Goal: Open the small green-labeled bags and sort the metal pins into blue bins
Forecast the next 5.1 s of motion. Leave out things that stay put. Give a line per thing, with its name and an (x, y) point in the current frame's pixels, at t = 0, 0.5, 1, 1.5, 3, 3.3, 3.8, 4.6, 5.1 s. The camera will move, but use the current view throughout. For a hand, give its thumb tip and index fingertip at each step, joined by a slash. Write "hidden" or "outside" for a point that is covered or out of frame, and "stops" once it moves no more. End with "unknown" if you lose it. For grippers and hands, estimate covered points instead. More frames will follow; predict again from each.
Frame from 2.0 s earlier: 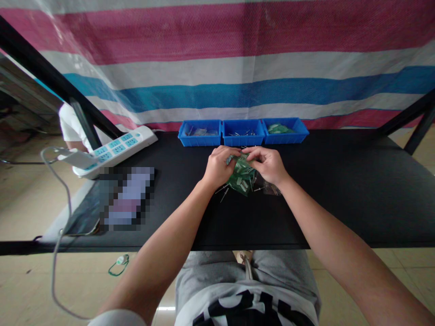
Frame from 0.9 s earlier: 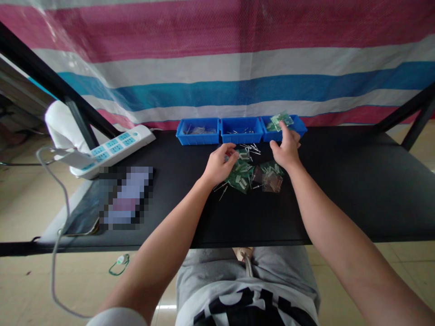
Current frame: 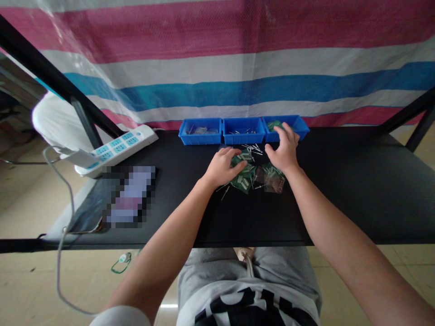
small green-labeled bag: hidden (238, 163) (238, 160) (237, 159) (241, 152) (256, 138) (289, 125) (281, 126) (281, 126)
left hand: (245, 163)/(242, 154) (243, 169)/(244, 159) (244, 169)/(238, 155) (238, 164)/(238, 152) (246, 157)/(235, 144) (237, 152)/(229, 143) (237, 154)/(234, 148) (237, 164)/(237, 159) (232, 162)/(238, 156)
right hand: (267, 145)/(272, 128) (243, 166)/(240, 159) (247, 166)/(240, 157) (249, 165)/(242, 156) (247, 158)/(246, 154) (262, 145)/(261, 137) (273, 145)/(287, 126) (263, 148)/(265, 133) (241, 168)/(239, 160)

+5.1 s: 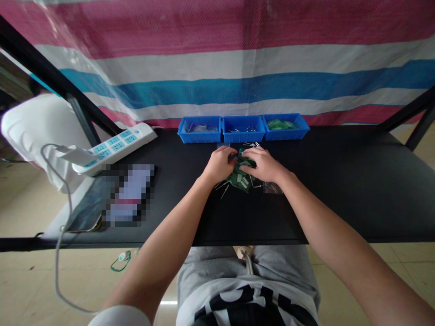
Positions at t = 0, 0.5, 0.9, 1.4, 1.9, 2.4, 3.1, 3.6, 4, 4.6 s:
small clear plastic bag: hidden hidden (240, 150) (242, 152) (240, 153) (234, 142) (204, 127) (200, 128) stops
small green-labeled bag: (245, 158) (245, 158) (245, 158) (245, 158) (245, 158) (245, 158) (245, 158) (248, 157) (248, 157) (250, 150)
left hand: (232, 160)/(238, 154) (229, 160)/(235, 155) (237, 151)/(241, 150) (243, 155)/(242, 149) (240, 155)/(241, 158) (229, 144)/(228, 141) (219, 146)/(212, 125) (224, 145)/(226, 136) (239, 161)/(243, 158) (244, 159)/(242, 147)
right hand: (241, 167)/(239, 158) (246, 162)/(240, 153) (242, 161)/(240, 149) (241, 158)/(252, 166) (242, 158)/(239, 156) (246, 152)/(244, 154) (242, 160)/(242, 164) (243, 162)/(241, 151) (244, 162)/(241, 155) (254, 142)/(251, 144)

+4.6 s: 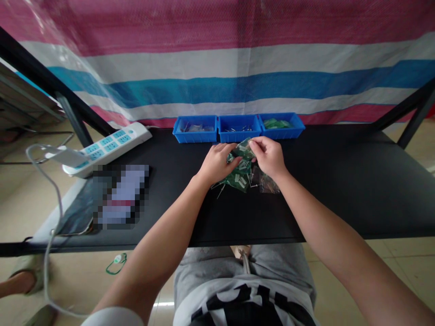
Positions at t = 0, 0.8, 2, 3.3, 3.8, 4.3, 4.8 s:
small green-labeled bag: (245, 149) (242, 154) (276, 118) (277, 122) stops
small green-labeled bag: hidden hidden (240, 165) (240, 165) (240, 165) (237, 161) (235, 153)
left hand: (240, 159)/(238, 147) (239, 156)/(240, 155) (234, 150)/(234, 146) (236, 161)/(236, 154) (235, 161)/(237, 158) (226, 154)/(235, 154) (229, 145)/(230, 143)
right hand: (249, 142)/(247, 144) (240, 155)/(245, 155) (269, 139)/(274, 121) (260, 144)/(260, 131) (239, 163)/(238, 160) (236, 171)/(237, 156) (233, 162)/(234, 153)

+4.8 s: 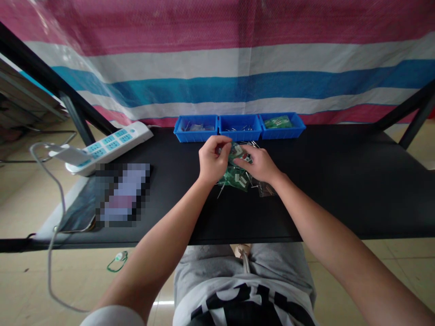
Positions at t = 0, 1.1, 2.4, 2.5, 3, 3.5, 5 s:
small green-labeled bag: (235, 152) (239, 148) (278, 121) stops
left hand: (229, 144)/(230, 142) (236, 150)/(233, 146) (233, 151)/(233, 148) (233, 151)/(233, 148) (235, 156)/(238, 154) (236, 157)/(238, 156) (223, 190)/(221, 147)
right hand: (233, 161)/(234, 152) (241, 153)/(241, 143) (266, 144)/(284, 123) (265, 144)/(283, 124) (271, 139)/(284, 122) (267, 145)/(284, 124) (254, 203)/(259, 155)

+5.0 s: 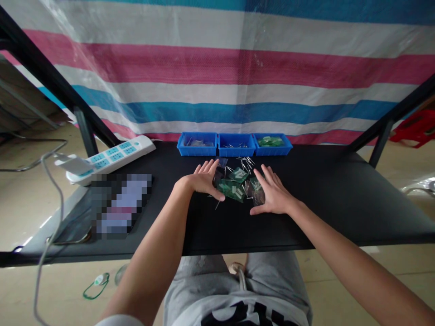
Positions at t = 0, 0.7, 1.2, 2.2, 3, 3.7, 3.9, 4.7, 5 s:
thin metal pin: hidden hidden hidden hidden (238, 167) (238, 166) (239, 167) (250, 144) hidden
left hand: (222, 201)/(220, 161) (233, 197)/(231, 164) (236, 202)/(239, 166) (228, 157)/(229, 164) (238, 168)/(236, 175) (236, 166)/(235, 172) (234, 166)/(235, 170) (222, 161)/(223, 159) (222, 161)/(223, 160)
right hand: (250, 214)/(255, 169) (239, 180)/(242, 156) (238, 180)/(236, 165) (242, 169)/(240, 170) (237, 174)/(235, 165) (240, 169)/(239, 171) (241, 168)/(241, 173) (254, 146)/(252, 151) (255, 151)/(255, 148)

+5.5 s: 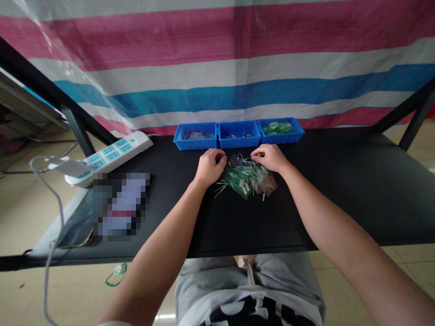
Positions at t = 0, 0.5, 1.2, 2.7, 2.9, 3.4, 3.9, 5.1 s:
thin metal pin: (249, 158) (253, 157) (242, 159) (257, 135) (258, 135) hidden hidden hidden
left hand: (224, 158)/(225, 156) (227, 158)/(228, 157) (239, 162)/(237, 165) (236, 161)/(236, 158) (236, 161)/(236, 158) (235, 162)/(235, 159) (234, 163)/(235, 161) (239, 160)/(235, 171)
right hand: (251, 157)/(251, 158) (256, 148)/(262, 158) (243, 157)/(245, 161) (261, 136)/(261, 139) (261, 136)/(262, 140) (261, 142)/(259, 145) (242, 166)/(245, 162) (237, 165)/(238, 163)

